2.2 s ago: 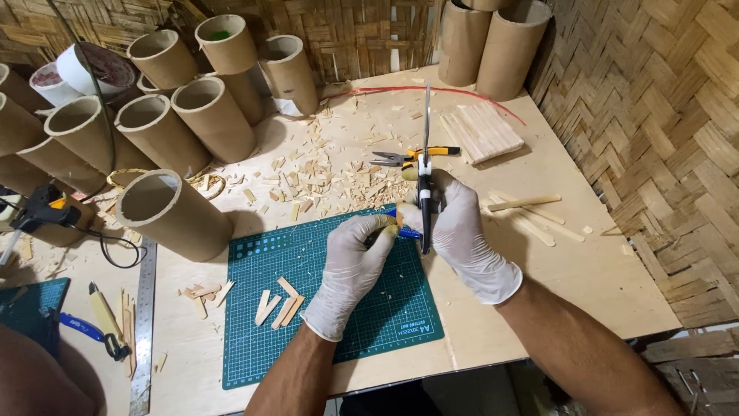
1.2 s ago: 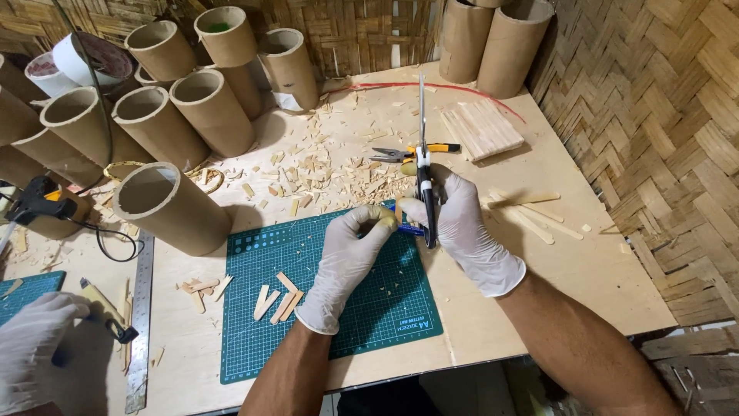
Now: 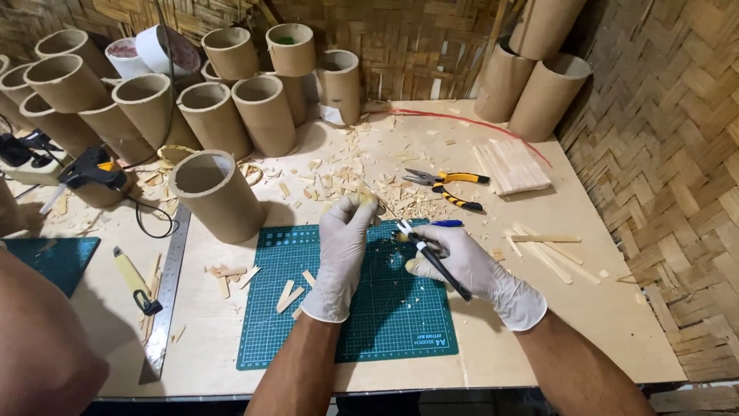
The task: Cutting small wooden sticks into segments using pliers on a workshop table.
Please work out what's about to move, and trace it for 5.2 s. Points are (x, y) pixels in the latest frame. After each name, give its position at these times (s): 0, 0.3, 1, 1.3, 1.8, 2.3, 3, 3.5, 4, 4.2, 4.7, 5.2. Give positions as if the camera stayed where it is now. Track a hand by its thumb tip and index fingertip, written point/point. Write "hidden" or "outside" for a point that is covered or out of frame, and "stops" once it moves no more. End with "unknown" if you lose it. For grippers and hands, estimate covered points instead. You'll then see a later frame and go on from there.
left hand: (378, 196)/(378, 204) (381, 198)/(380, 207) (382, 198)/(382, 208) (391, 197)/(391, 204) (389, 198)/(390, 204) (390, 200)/(391, 206) (389, 202)/(393, 209) (393, 204)/(395, 213) (388, 213)/(393, 222) (390, 212)/(395, 222) (390, 212)/(391, 225) (399, 202)/(400, 210)
right hand: (403, 268)/(401, 240) (405, 266)/(403, 238) (402, 262)/(400, 232) (400, 260)/(404, 223) (400, 261)/(408, 217) (397, 263)/(398, 227) (400, 265)/(402, 231) (393, 264)/(402, 223) (400, 264)/(408, 220) stops

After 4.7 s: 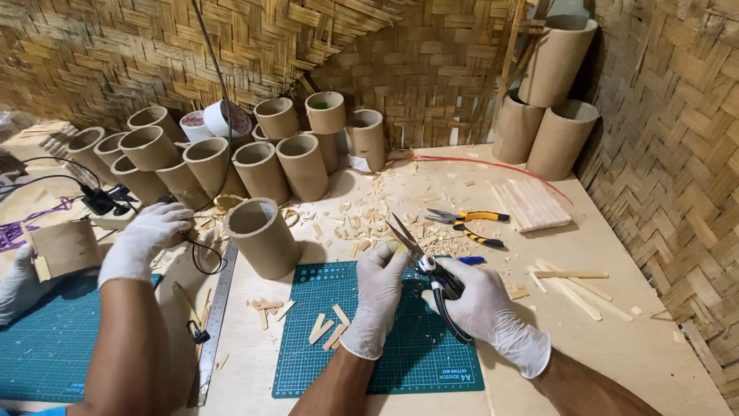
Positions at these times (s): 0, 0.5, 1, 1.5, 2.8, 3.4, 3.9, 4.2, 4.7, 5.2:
left hand: (411, 249)/(413, 260) (419, 239)/(420, 247) (410, 239)/(411, 243) (414, 245)/(417, 249) (412, 246)/(415, 247) (413, 251)/(417, 250) stops
right hand: (426, 297)/(428, 259) (423, 289)/(430, 256) (421, 291)/(419, 263) (432, 296)/(424, 274) (431, 301)/(425, 271) (430, 301)/(423, 274) (430, 303)/(420, 279) (426, 292)/(420, 284) (430, 297)/(425, 282) (427, 300)/(424, 278)

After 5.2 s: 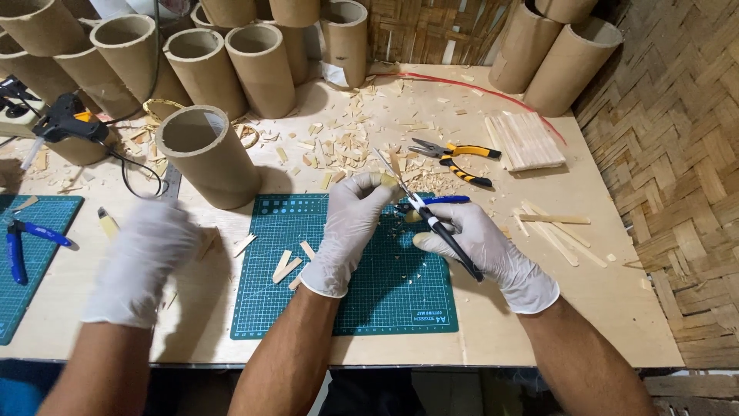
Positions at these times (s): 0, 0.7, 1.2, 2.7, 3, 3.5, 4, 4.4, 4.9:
black and white scissors: (420, 207) (480, 166) (479, 165) (446, 171) (443, 171) (442, 175) (435, 179) (438, 179) (444, 186)
short wooden stick piece: (394, 168) (431, 199) (441, 207) (230, 237) (223, 243) (211, 251) stops
short wooden stick piece: (282, 265) (282, 265) (282, 265) (282, 265) (282, 265) (285, 265) (303, 267) (341, 247) (416, 211)
left hand: (402, 187)/(402, 192) (422, 214)/(426, 213) (432, 215)/(439, 206) (220, 240)/(225, 239) (191, 251)/(188, 232) (286, 274)/(281, 273) (291, 271)/(294, 272) (336, 243)/(334, 237) (405, 203)/(410, 195)
right hand: (411, 243)/(408, 218) (442, 196)/(459, 161) (446, 194)/(464, 165) (420, 200)/(437, 171) (419, 198)/(435, 173) (423, 202)/(439, 175) (422, 200)/(434, 176) (421, 201)/(430, 178) (418, 213)/(429, 185)

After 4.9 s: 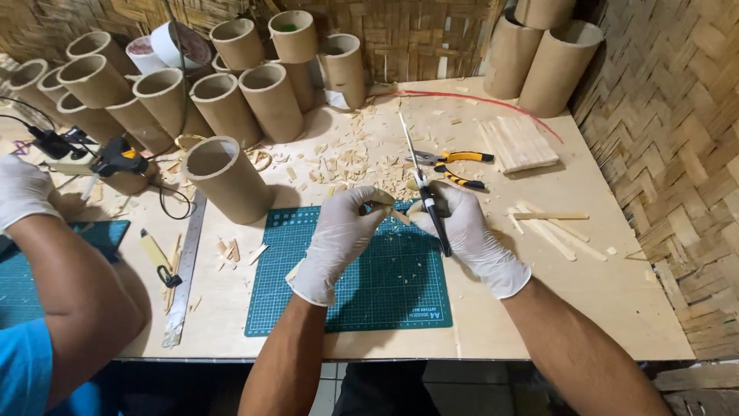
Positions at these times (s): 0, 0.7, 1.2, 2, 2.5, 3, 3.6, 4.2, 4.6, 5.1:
black and white scissors: (424, 191) (427, 185) (409, 202) (397, 219) (396, 220) (393, 218) (393, 220) (393, 218) stops
short wooden stick piece: (398, 215) (404, 210) (359, 193) (356, 192) (353, 184) (351, 187) (348, 189) (353, 191) (359, 196) (362, 191)
left hand: (391, 209)/(394, 202) (406, 215)/(409, 209) (361, 182)/(363, 189) (361, 182)/(363, 192) (363, 182)/(364, 191) (366, 182)/(368, 193) (365, 182)/(364, 193) (377, 184)/(377, 198) stops
right hand: (401, 217)/(410, 191) (404, 215)/(416, 193) (397, 234)/(403, 215) (390, 254)/(390, 229) (389, 252)/(389, 230) (381, 251)/(388, 224) (383, 249)/(391, 226) (380, 246)/(389, 209) (382, 246)/(389, 216) (386, 238)/(389, 212)

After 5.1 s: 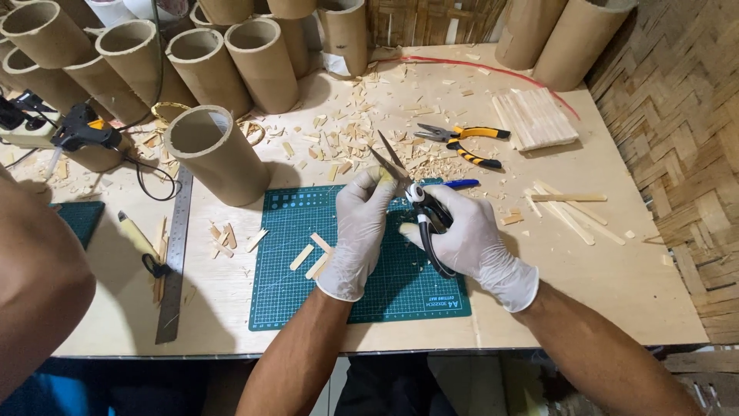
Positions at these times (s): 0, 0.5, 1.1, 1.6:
black and white scissors: (416, 195) (417, 189) (457, 163) (477, 152)
short wooden stick piece: (385, 172) (360, 157) (431, 189) (442, 187)
left hand: (402, 169)/(403, 176) (372, 159)/(373, 163) (434, 207)/(437, 204) (437, 205)/(441, 204)
right hand: (406, 223)/(409, 194) (403, 225)/(418, 184) (425, 195)/(439, 164) (446, 183)/(454, 149)

